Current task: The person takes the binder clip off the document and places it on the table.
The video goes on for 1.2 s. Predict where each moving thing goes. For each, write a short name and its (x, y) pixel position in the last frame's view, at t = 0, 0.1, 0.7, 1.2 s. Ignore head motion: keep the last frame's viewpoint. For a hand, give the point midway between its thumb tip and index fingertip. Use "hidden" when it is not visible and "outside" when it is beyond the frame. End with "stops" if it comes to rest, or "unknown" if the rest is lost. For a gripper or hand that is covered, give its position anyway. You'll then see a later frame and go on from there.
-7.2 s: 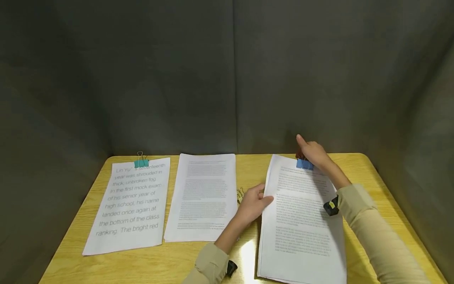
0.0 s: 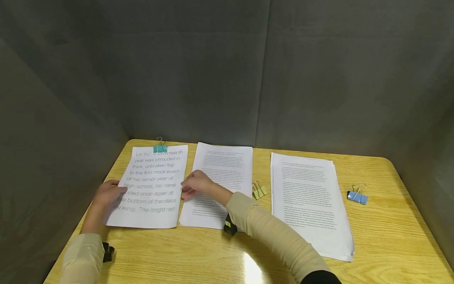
large-print document with teal clip: hidden (151, 185) (148, 177) (161, 177)

